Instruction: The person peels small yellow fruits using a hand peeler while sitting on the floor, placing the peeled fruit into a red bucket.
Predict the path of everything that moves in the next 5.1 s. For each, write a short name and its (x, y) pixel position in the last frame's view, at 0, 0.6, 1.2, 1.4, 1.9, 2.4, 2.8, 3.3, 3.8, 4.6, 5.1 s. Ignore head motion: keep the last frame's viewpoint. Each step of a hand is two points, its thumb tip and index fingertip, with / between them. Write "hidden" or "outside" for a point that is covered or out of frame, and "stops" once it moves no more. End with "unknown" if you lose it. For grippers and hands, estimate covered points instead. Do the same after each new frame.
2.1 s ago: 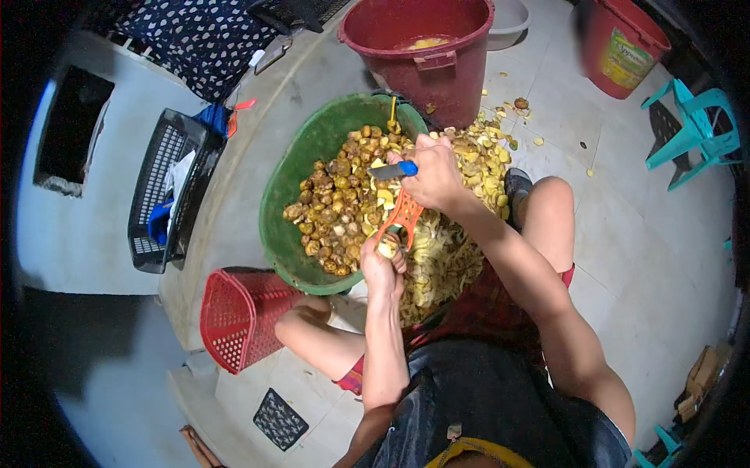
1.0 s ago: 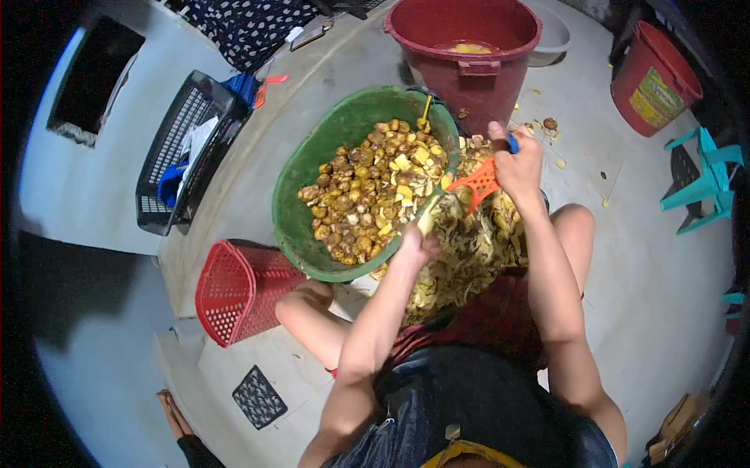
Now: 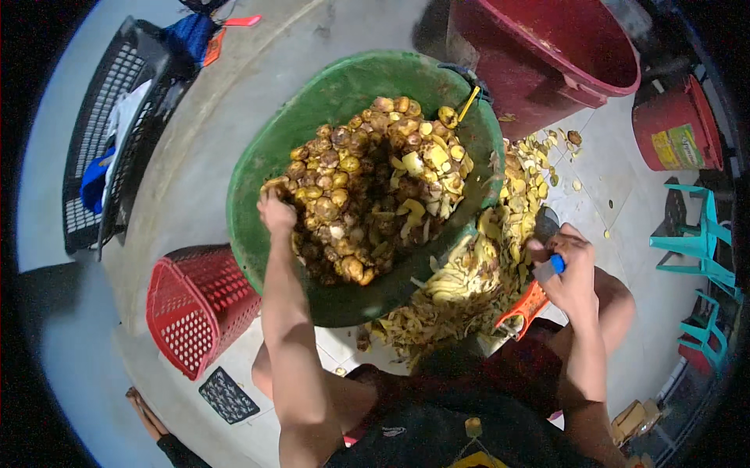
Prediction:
orange hand peeler: (525, 308) (507, 306) (513, 341) (506, 343) (512, 331) (507, 336) (517, 325) (506, 351) (513, 345) (504, 338) (493, 355)
blue-handled knife: (552, 267) (517, 269) (510, 297) (503, 295) (510, 288) (497, 302) (504, 290) (489, 314) (497, 308) (485, 298) (469, 318)
small yellow-brown fruit: (277, 190) (278, 208) (411, 318) (402, 303) stops
small yellow-brown fruit: hidden hidden hidden hidden hidden (314, 216) (324, 214) (397, 335) hidden hidden hidden
small yellow-brown fruit: hidden hidden hidden hidden hidden hidden hidden hidden hidden (350, 221) (402, 304)
left hand: (286, 209)/(271, 191) (289, 204)/(286, 204) (418, 316)/(413, 315) (369, 306)/(359, 313) (391, 296)/(387, 291) (323, 221)/(313, 206) (330, 222)/(314, 202) (401, 332)/(405, 326) (364, 246)/(360, 237) (342, 227)/(342, 218) (382, 307)/(409, 285)
right hand: (536, 248)/(551, 259) (510, 258)/(523, 258) (513, 294)/(531, 291) (525, 302)/(539, 289) (524, 294)/(529, 286) (516, 300)/(518, 284) (518, 285)/(522, 271) (504, 317)/(509, 293) (511, 311)/(522, 294) (504, 301)/(510, 285) (490, 320)/(499, 310)

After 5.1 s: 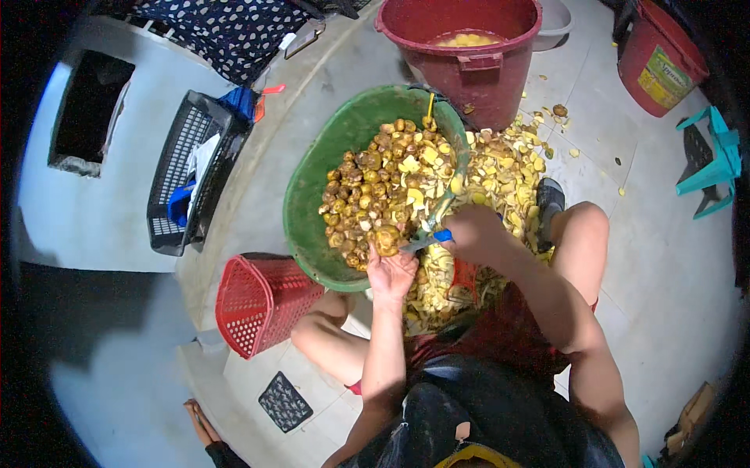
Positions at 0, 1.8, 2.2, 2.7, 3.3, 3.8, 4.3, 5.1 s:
orange hand peeler: (463, 276) (462, 279) (469, 276) (469, 282) (473, 275) (467, 271) (473, 271) (437, 236)
blue-handled knife: (430, 240) (432, 255) (436, 245) (429, 245) (440, 240) (439, 243) (439, 233) (425, 188)
small yellow-brown fruit: hidden (365, 245) (370, 236) (411, 274) (429, 282) hidden hidden hidden
small yellow fruit: hidden hidden hidden hidden hidden hidden (388, 234) (429, 262)
left hand: (372, 243)/(390, 226) (381, 251)/(372, 246) (364, 249)/(365, 234) (410, 272)/(416, 258) (400, 253)/(401, 249) (386, 259)/(377, 263) (373, 244)/(373, 232) (434, 282)/(422, 238)
right hand: (448, 241)/(458, 234) (453, 248)/(459, 239) (451, 247)/(460, 237) (449, 245)/(459, 239) (456, 245)/(467, 236) (454, 243)/(459, 231) (449, 242)/(459, 227) (438, 190)/(444, 192)

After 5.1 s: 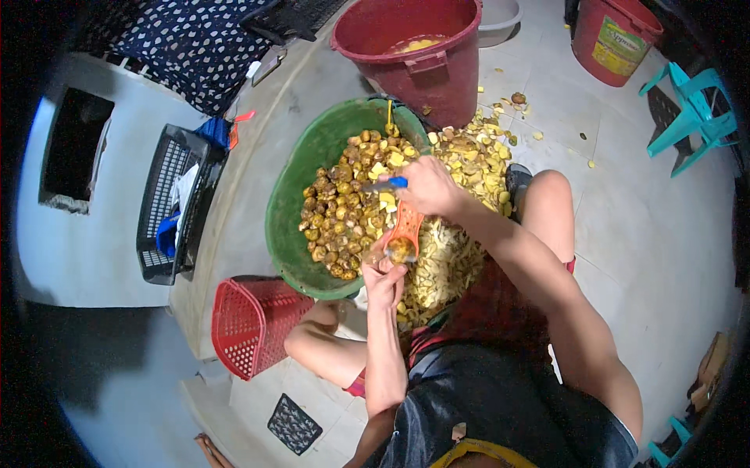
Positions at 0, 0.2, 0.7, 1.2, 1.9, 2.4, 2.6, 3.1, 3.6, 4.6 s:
orange hand peeler: (405, 227) (404, 217) (417, 200) (412, 207) (400, 225) (399, 234) (403, 219) (414, 203) stops
blue-handled knife: (388, 184) (397, 170) (409, 152) (401, 157) (377, 181) (373, 193) (393, 171) (410, 153) stops
left hand: (406, 267)/(392, 230) (391, 269)/(386, 230) (389, 270)/(385, 234) (375, 270)/(381, 233) (380, 269)/(383, 235) (382, 269)/(384, 235) (384, 269)/(384, 236) (384, 277)/(386, 236) (380, 274)/(382, 233) (373, 267)/(380, 236)
right hand: (400, 183)/(407, 185) (394, 179)/(403, 179) (403, 170)/(411, 176) (405, 169)/(413, 172) (396, 175)/(408, 178) (391, 183)/(406, 183) (392, 179)/(407, 181) (398, 169)/(411, 171) (400, 168)/(410, 172) (402, 161)/(414, 165)

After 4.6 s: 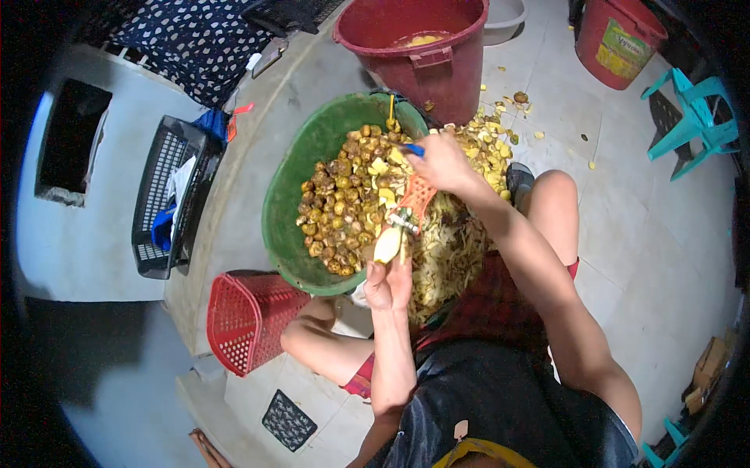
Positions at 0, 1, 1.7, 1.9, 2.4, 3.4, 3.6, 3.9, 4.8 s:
orange hand peeler: (415, 199) (416, 203) (405, 223) (401, 225) (410, 222) (448, 200) (443, 197) (435, 197) (397, 228)
blue-handled knife: (410, 149) (410, 152) (389, 170) (390, 176) (387, 171) (441, 156) (434, 161) (425, 164) (378, 186)
small yellow fruit: (389, 245) (394, 252) (383, 255) (384, 252) (395, 252) hidden hidden hidden (373, 260)
left hand: (373, 265)/(379, 233) (387, 268)/(384, 242) (378, 263)/(372, 239) (375, 266)/(375, 239) (400, 268)/(383, 242) (321, 265)/(320, 267) (338, 270)/(334, 271) (336, 271)/(333, 275) (394, 262)/(381, 230)
right hand: (404, 157)/(415, 162) (391, 162)/(415, 169) (389, 168)/(408, 177) (382, 171)/(400, 176) (388, 176)/(405, 178) (436, 163)/(446, 162) (436, 166)/(443, 162) (430, 165)/(435, 164) (385, 186)/(399, 188)

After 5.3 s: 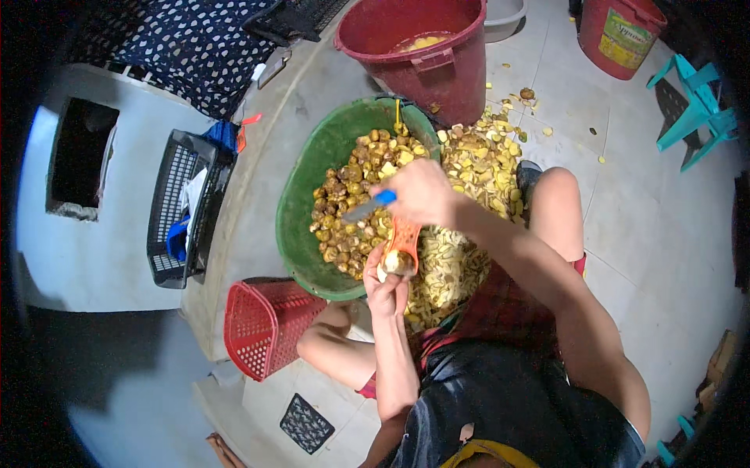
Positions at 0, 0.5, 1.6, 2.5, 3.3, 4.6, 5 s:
orange hand peeler: (403, 239) (403, 234) (411, 221) (403, 244) (404, 229) (403, 225) (401, 242)
blue-handled knife: (373, 205) (376, 192) (390, 173) (369, 209) (377, 181) (381, 181) (368, 203)
small yellow fruit: (382, 273) (394, 276) (397, 284) hidden (390, 287) (399, 282) (396, 292)
left hand: (394, 277)/(386, 241) (385, 277)/(386, 242) (387, 283)/(387, 243) (386, 283)/(386, 246) (378, 284)/(382, 247) (375, 282)/(380, 249) (391, 283)/(381, 245)

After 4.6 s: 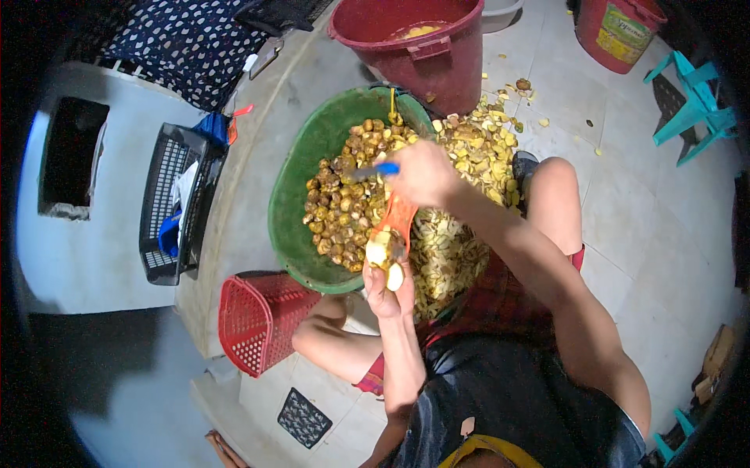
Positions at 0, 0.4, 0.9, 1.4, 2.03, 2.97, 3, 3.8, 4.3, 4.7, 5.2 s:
orange hand peeler: (397, 218) (396, 234) (396, 230) (396, 221) (401, 224) (404, 205) (402, 209) (403, 210) (397, 209) (401, 228) (415, 201)
blue-handled knife: (374, 172) (361, 195) (365, 184) (377, 173) (373, 185) (392, 154) (388, 156) (390, 157) (382, 159) (374, 178) (406, 147)
small yellow fruit: (395, 276) (392, 286) (387, 285) (386, 279) (384, 273) (373, 279) (372, 278) (386, 283) (398, 278) (399, 282) (398, 268)
small yellow fruit: (382, 248) (386, 263) (376, 257) (374, 254) (395, 249) (383, 257) (383, 256) (367, 262) (378, 257) (384, 262) (384, 244)
left hand: (370, 277)/(374, 242) (386, 278)/(376, 238) (374, 278)/(367, 240) (368, 273)/(371, 241) (407, 258)/(386, 247) (397, 260)/(373, 255) (397, 260)/(372, 255) (375, 269)/(352, 253) (375, 273)/(365, 251) (384, 271)/(366, 252) (374, 249)/(385, 232)
right hand: (391, 173)/(400, 176) (381, 184)/(394, 186) (383, 184)/(393, 185) (383, 175)/(390, 176) (387, 181)/(392, 180) (386, 174)/(401, 177) (385, 176)/(400, 178) (387, 168)/(406, 173) (392, 169)/(400, 174) (385, 174)/(400, 175) (399, 158)/(418, 162)

